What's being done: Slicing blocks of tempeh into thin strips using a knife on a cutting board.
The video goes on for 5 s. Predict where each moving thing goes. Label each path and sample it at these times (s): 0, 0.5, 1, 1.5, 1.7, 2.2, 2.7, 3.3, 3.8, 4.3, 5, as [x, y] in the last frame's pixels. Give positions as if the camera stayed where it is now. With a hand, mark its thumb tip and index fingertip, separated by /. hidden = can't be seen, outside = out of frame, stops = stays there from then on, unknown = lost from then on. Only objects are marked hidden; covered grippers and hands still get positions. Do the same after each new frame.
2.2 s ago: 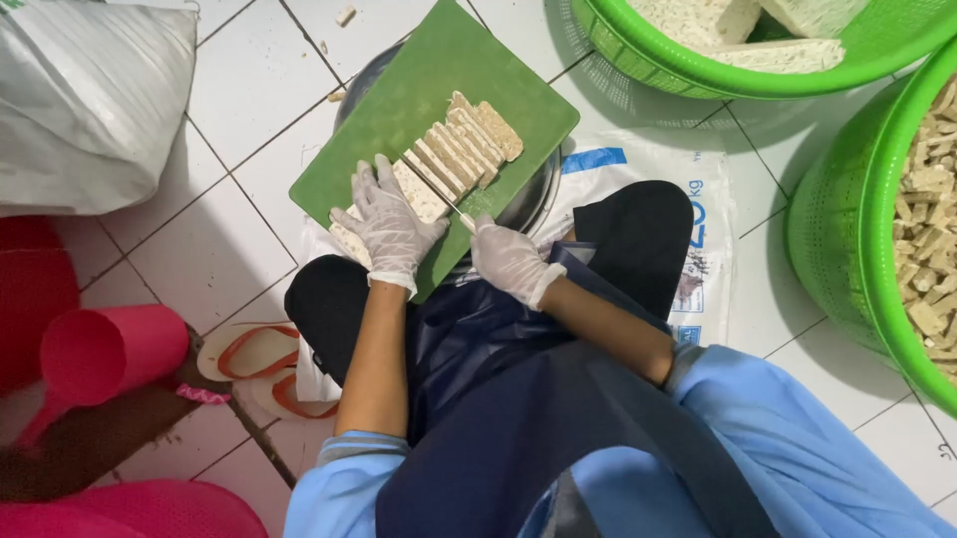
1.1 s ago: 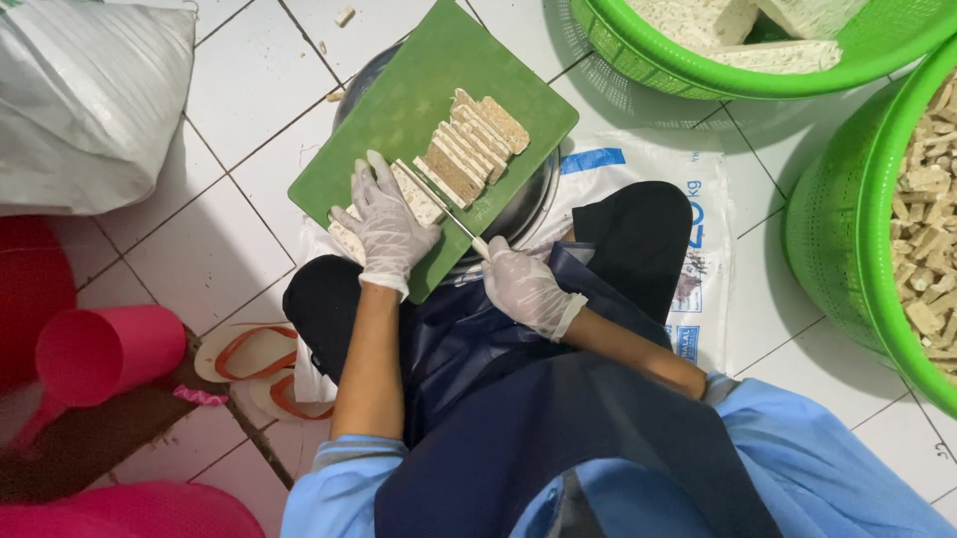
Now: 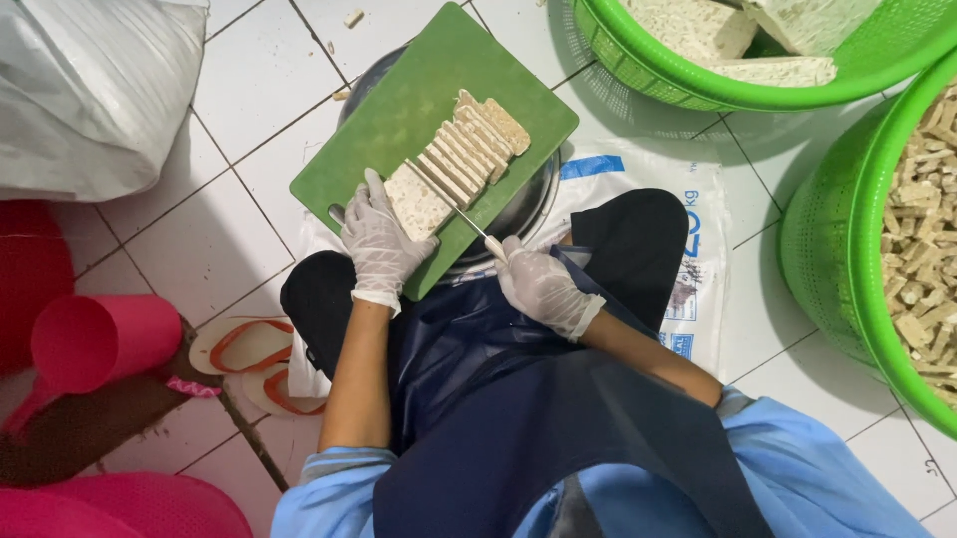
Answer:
white-handled kitchen knife: [467, 220] [447, 194] [460, 221] [440, 198] [447, 206] [448, 221] [445, 214] [439, 219] [449, 228] [448, 232] [439, 215]
left hand: [431, 242]/[368, 172] [433, 243]/[373, 173] [431, 243]/[369, 174] [432, 242]/[369, 175] [432, 243]/[369, 174] [432, 242]/[369, 174] [433, 243]/[363, 176] [433, 242]/[367, 177] [435, 242]/[365, 177] [431, 251]/[345, 177] [434, 244]/[360, 179]
right hand: [493, 261]/[508, 259] [471, 232]/[480, 229] [489, 264]/[503, 261] [466, 233]/[478, 234] [474, 253]/[487, 249] [478, 262]/[491, 256] [476, 256]/[490, 253] [465, 259]/[478, 256] [472, 265]/[491, 262] [480, 274]/[498, 267] [469, 253]/[484, 250]

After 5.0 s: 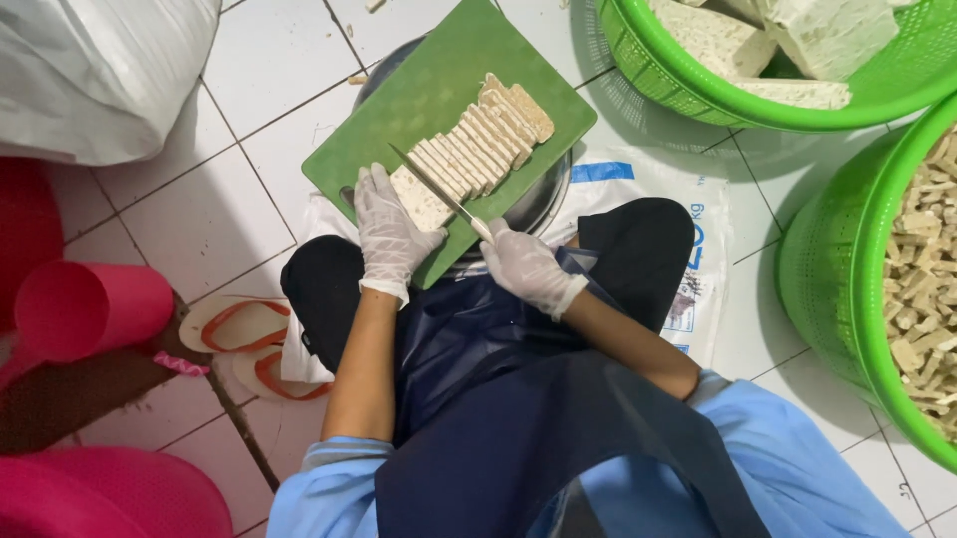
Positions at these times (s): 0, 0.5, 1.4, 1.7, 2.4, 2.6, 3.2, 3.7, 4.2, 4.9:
white-handled kitchen knife: [453, 205] [463, 223] [449, 204] [459, 227] [439, 201] [444, 201] [461, 222] [438, 204] [458, 228] [437, 208]
right hand: [481, 245]/[495, 243] [489, 268]/[505, 262] [479, 246]/[493, 242] [482, 263]/[499, 260] [469, 237]/[480, 236] [480, 242]/[491, 239] [488, 264]/[505, 258] [469, 240]/[479, 239] [487, 271]/[503, 265] [471, 250]/[486, 249]

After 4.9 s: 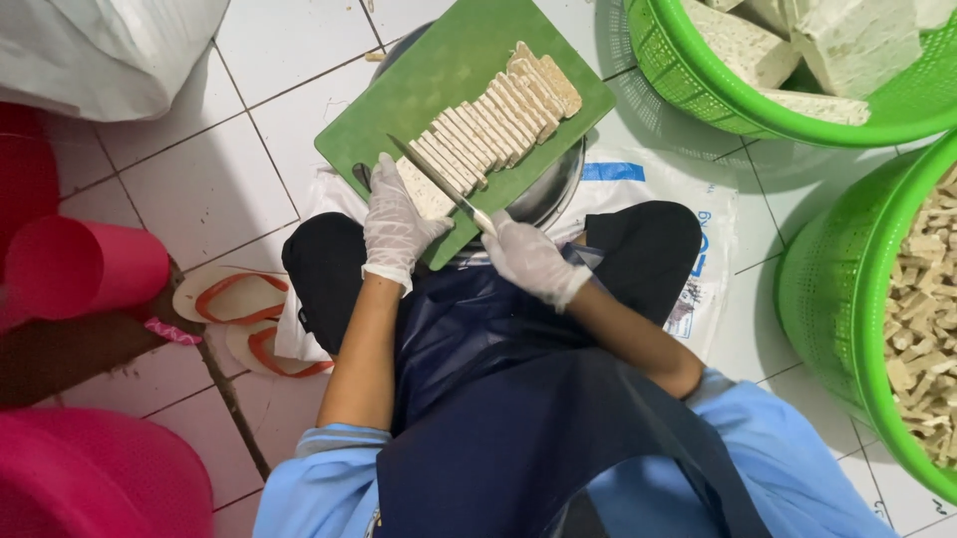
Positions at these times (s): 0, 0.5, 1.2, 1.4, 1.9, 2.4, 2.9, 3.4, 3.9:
white-handled kitchen knife: [452, 193] [462, 212] [461, 210] [465, 217] [443, 200] [461, 207] [455, 209] [451, 209] [463, 220]
left hand: [452, 223]/[382, 151] [452, 223]/[382, 151] [406, 202]/[373, 177] [413, 206]/[389, 184] [418, 206]/[390, 180] stops
right hand: [482, 237]/[496, 238] [490, 254]/[504, 250] [490, 256]/[506, 251] [492, 256]/[509, 251] [475, 247]/[487, 243] [488, 252]/[503, 250] [484, 249]/[495, 246] [483, 254]/[498, 251] [492, 260]/[508, 258]

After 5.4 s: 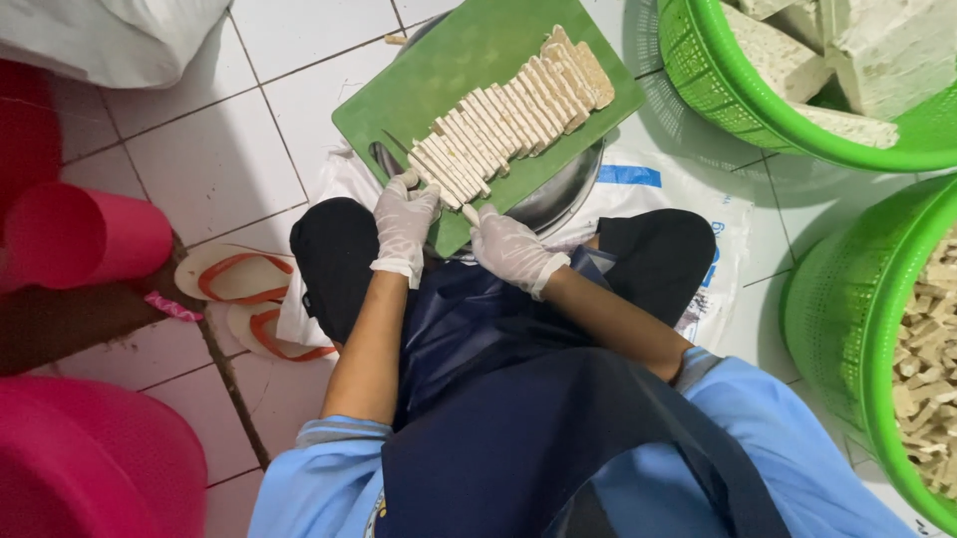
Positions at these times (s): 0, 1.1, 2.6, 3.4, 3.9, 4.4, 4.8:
white-handled kitchen knife: [444, 188] [517, 225] [522, 245] [514, 225] [511, 234] [532, 237] [542, 240]
tempeh block: [428, 187] [430, 187] [425, 161] [442, 183] [437, 192] stops
left hand: [439, 185]/[424, 175] [432, 193]/[405, 174] [446, 183]/[397, 138] [437, 214]/[434, 163] [442, 221]/[422, 168] [464, 229]/[421, 143] [503, 193]/[458, 84]
right hand: [472, 232]/[484, 229] [536, 274]/[549, 271] [555, 293]/[564, 287] [544, 280]/[552, 265] [538, 285]/[548, 278] [565, 277]/[579, 261] [579, 281]/[590, 268]

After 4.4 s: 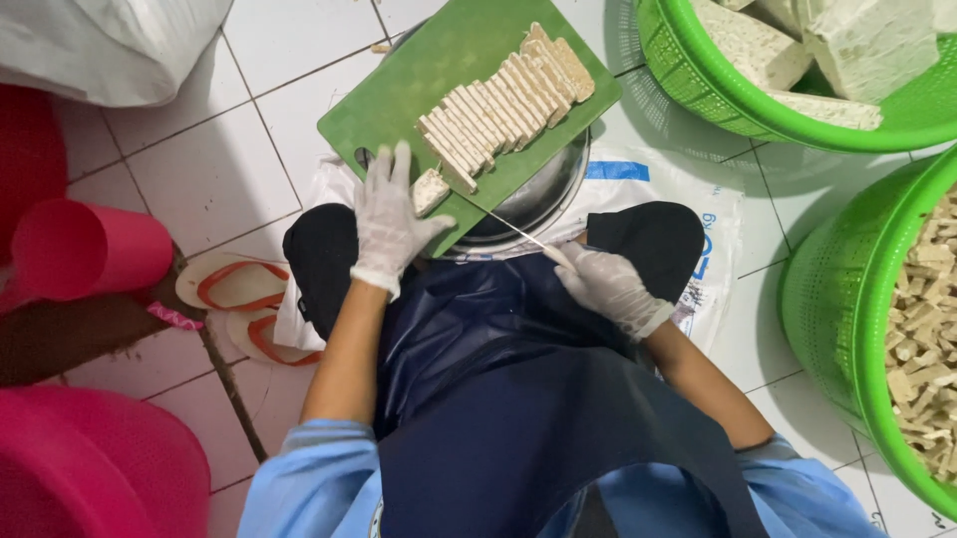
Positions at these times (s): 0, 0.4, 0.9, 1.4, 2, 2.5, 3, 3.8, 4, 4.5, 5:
white-handled kitchen knife: [520, 232] [532, 236] [525, 230] [506, 217] [471, 198] [457, 191] [452, 186] [450, 188] [448, 186] [450, 181] [459, 179]
tempeh block: [428, 191] [429, 190] [430, 189] [428, 187] [404, 160] [401, 160] [397, 155] [398, 149] [398, 148] [397, 140] [385, 148]
left hand: [452, 226]/[405, 143] [489, 190]/[439, 84] [445, 212]/[388, 125] [429, 214]/[414, 165] [406, 185]/[385, 140] [406, 183]/[386, 137] [400, 178]/[381, 133] [402, 171]/[382, 127] [401, 172]/[381, 128] [398, 162]/[385, 127] [389, 170]/[358, 130]
right hand: [555, 270]/[568, 254] [570, 275]/[581, 261] [557, 274]/[566, 264] [538, 267]/[547, 252] [489, 244]/[501, 234] [482, 239]/[495, 233] [478, 224]/[488, 226] [474, 226]/[486, 228] [473, 225]/[486, 227] [475, 221]/[485, 221] [485, 223]/[497, 222]

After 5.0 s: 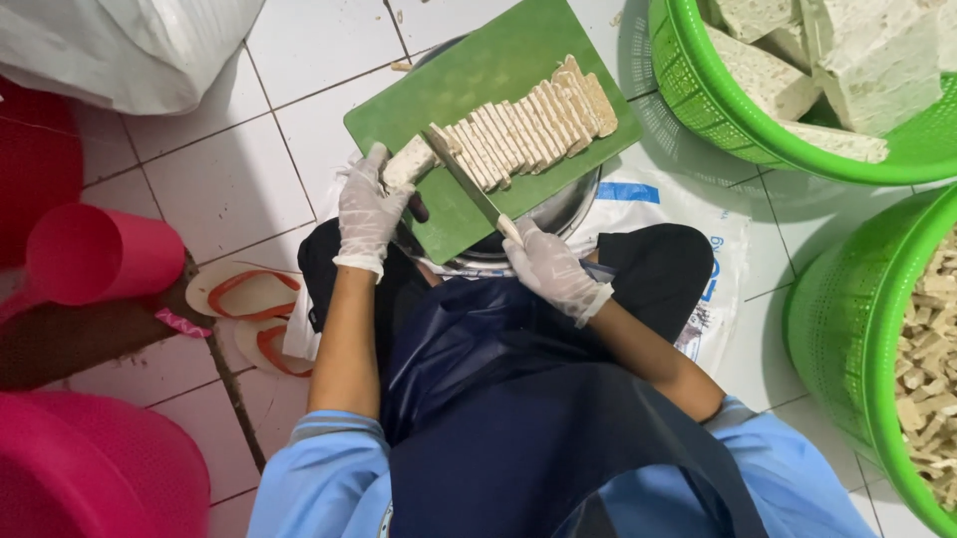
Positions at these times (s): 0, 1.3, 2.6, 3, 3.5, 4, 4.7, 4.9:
white-handled kitchen knife: [480, 197] [464, 200] [462, 189] [456, 193] [455, 202] [453, 188] [470, 190] [467, 195]
left hand: [411, 186]/[382, 147] [395, 172]/[380, 159] [394, 165]/[376, 156] [396, 165]/[378, 155] [412, 183]/[375, 138] [413, 184]/[401, 148] [423, 174]/[388, 127] [420, 177]/[387, 144]
right hand: [505, 241]/[515, 240] [487, 242]/[500, 245] [486, 234]/[497, 232] [478, 241]/[491, 242] [479, 238]/[490, 239] [483, 230]/[494, 230] [495, 239]/[506, 238] [492, 239]/[504, 236]

